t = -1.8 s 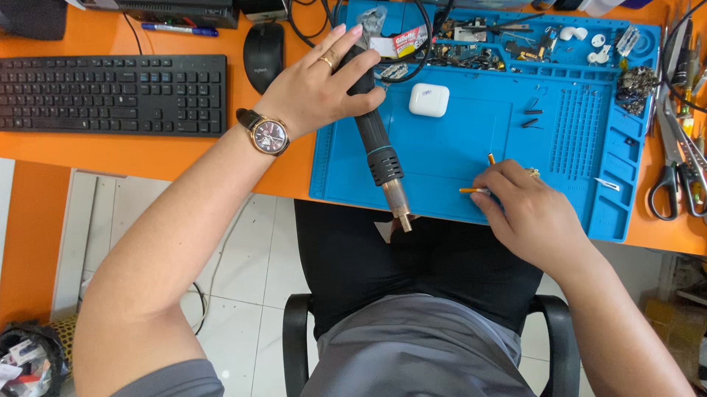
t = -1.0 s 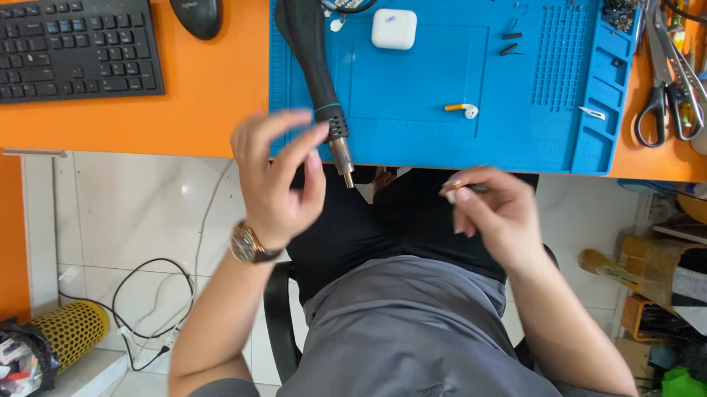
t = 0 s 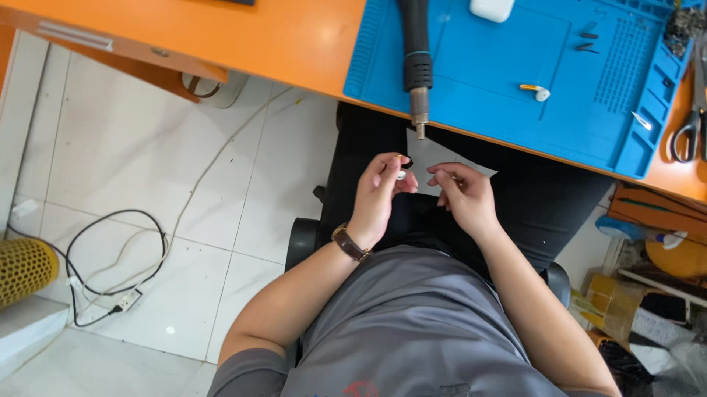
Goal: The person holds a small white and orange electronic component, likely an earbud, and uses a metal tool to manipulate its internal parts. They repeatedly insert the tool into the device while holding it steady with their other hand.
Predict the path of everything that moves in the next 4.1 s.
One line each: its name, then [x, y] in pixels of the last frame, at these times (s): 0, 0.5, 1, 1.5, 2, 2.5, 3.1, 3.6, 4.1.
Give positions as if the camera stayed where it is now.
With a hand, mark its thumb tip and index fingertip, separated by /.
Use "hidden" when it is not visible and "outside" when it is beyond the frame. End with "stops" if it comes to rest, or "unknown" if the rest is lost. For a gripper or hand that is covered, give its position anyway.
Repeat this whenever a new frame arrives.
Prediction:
white earbud with orange-taped stem: [401, 174] [422, 168] [434, 142] [424, 177] [429, 182] [419, 173] stops
left hand: [397, 161]/[405, 160] [423, 173]/[437, 166] [431, 144]/[450, 140] [430, 176]/[437, 183] [428, 179]/[445, 183] [419, 173]/[433, 172] [419, 169]/[433, 168] [421, 173]/[431, 167] [422, 175]/[429, 166]
right hand: [439, 173]/[430, 172] [432, 211]/[429, 210] [608, 231]/[610, 242] [613, 207]/[606, 198] [517, 224]/[526, 193] [416, 185]/[427, 161] stops

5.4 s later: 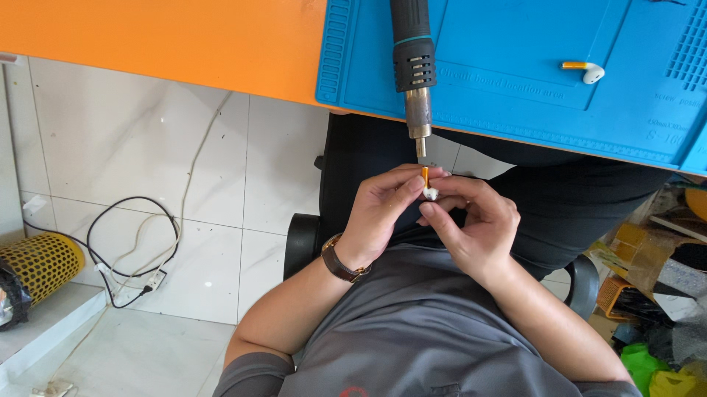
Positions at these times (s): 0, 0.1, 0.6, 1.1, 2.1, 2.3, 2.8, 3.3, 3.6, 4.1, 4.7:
white earbud with orange-taped stem: [428, 185] [428, 188] [430, 213] [429, 213] [432, 220] [432, 219] [429, 217] [435, 188] [427, 184] stops
left hand: [423, 183]/[440, 171] [424, 185]/[439, 173] [429, 206]/[450, 205] [428, 205]/[448, 206] [432, 211]/[450, 216] [431, 210]/[450, 217] [428, 207]/[446, 216] [412, 182]/[444, 171] [429, 195]/[442, 207] stops
right hand: [425, 206]/[434, 184] [425, 205]/[434, 184] [422, 229]/[435, 211] [421, 228]/[433, 213] [424, 232]/[435, 225] [425, 231]/[435, 226] [422, 228]/[431, 226] [432, 204]/[442, 187] [424, 199]/[436, 179] stops

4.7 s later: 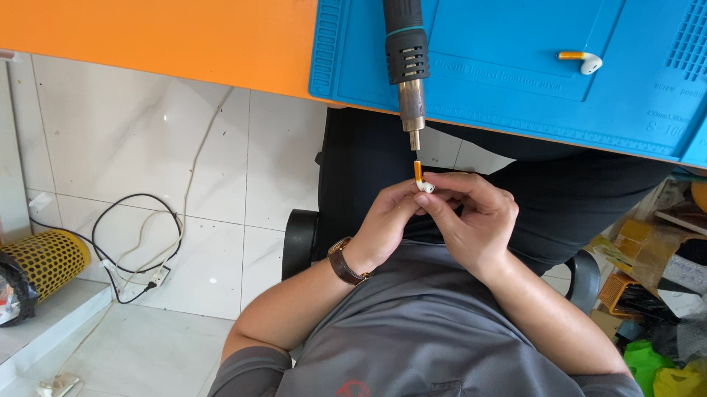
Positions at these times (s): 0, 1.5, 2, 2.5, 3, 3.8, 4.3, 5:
white earbud with orange-taped stem: [420, 179] [420, 180] [474, 283] [515, 305] [519, 302] [514, 289] [514, 285] [513, 282]
left hand: [427, 191]/[439, 204] [423, 193]/[435, 202] [458, 294]/[515, 253] [529, 315]/[575, 303] [533, 315]/[580, 304] [530, 300]/[561, 310] [529, 295]/[551, 313] [531, 293]/[550, 314]
right hand: [418, 194]/[430, 174] [420, 195]/[430, 175] [474, 302]/[496, 280] [499, 319]/[524, 306] [501, 313]/[517, 302] [494, 295]/[519, 307] [493, 292]/[515, 305] [490, 290]/[513, 306]

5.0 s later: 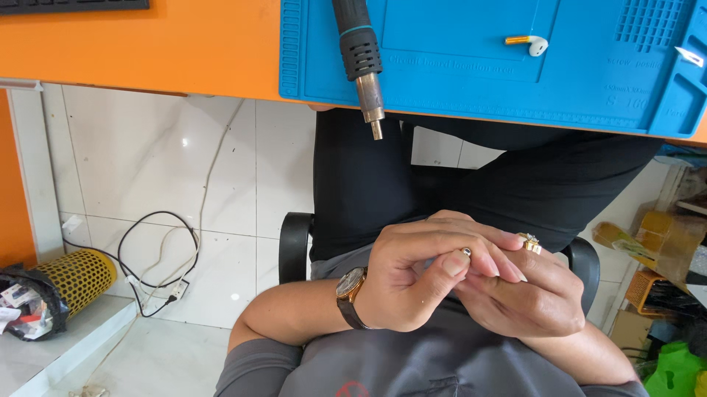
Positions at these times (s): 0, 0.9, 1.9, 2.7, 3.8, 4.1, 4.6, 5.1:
white earbud with orange-taped stem: [466, 255] [465, 246] [458, 232] [461, 233] [466, 242] stops
left hand: [462, 254]/[492, 278] [454, 249]/[490, 255] [450, 232]/[482, 248] [453, 232]/[491, 247] [457, 249]/[501, 252] [458, 246]/[503, 257] [459, 246]/[500, 250] [463, 248]/[499, 250]
right hand: [455, 269]/[478, 283] [463, 266]/[467, 255] [456, 255]/[463, 243] [458, 256]/[470, 240] [466, 255]/[482, 257] [460, 255]/[477, 254] [460, 253]/[480, 255] [461, 252]/[488, 255]

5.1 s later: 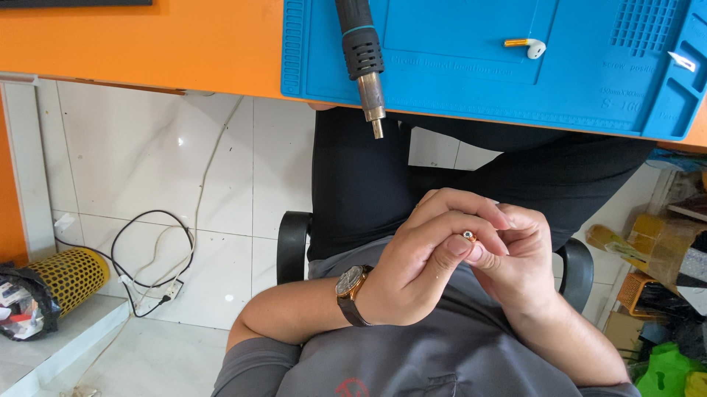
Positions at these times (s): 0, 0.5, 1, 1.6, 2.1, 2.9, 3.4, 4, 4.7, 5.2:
white earbud with orange-taped stem: [470, 239] [467, 237] [462, 231] [459, 226] [458, 228] [459, 229] [458, 227] [455, 220] [468, 227] [473, 230]
left hand: [467, 244]/[500, 247] [462, 238]/[487, 254] [459, 233]/[478, 256] [453, 229]/[473, 256] [448, 229]/[478, 251] [449, 234]/[481, 252] [449, 229]/[477, 252] [444, 223]/[466, 253] [456, 224]/[497, 219] [464, 232]/[499, 229]
right hand: [461, 250]/[487, 253] [459, 249]/[489, 258] [456, 249]/[470, 250] [460, 230]/[473, 241] [460, 244]/[474, 224] [458, 239]/[481, 244] [457, 235]/[476, 240] [468, 228]/[457, 234] [476, 239]/[481, 222] [480, 237]/[465, 241]

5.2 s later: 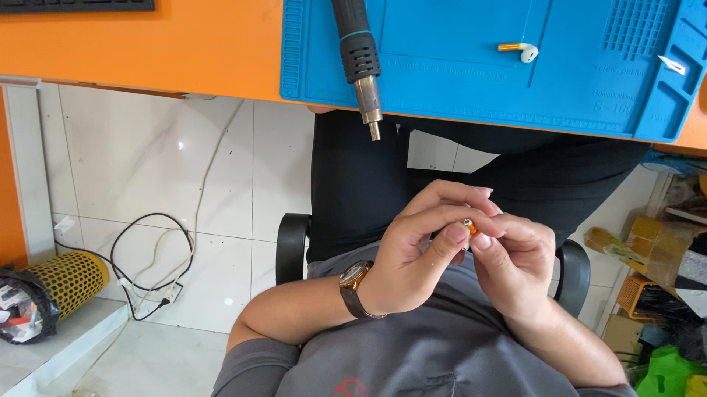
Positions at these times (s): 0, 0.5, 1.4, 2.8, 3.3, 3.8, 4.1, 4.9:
white earbud with orange-taped stem: [471, 229] [470, 231] [468, 229] [394, 184] [399, 182] [389, 182] [393, 179] [386, 163]
left hand: [461, 230]/[496, 228] [465, 229]/[498, 222] [463, 230]/[490, 236] [308, 304]/[402, 350] unknown
right hand: [478, 237]/[463, 240] [481, 235]/[461, 237] [475, 237]/[471, 250] [395, 196]/[385, 199] [402, 191]/[389, 196] [393, 192]/[380, 200] [396, 188]/[383, 194] [393, 172]/[381, 180]

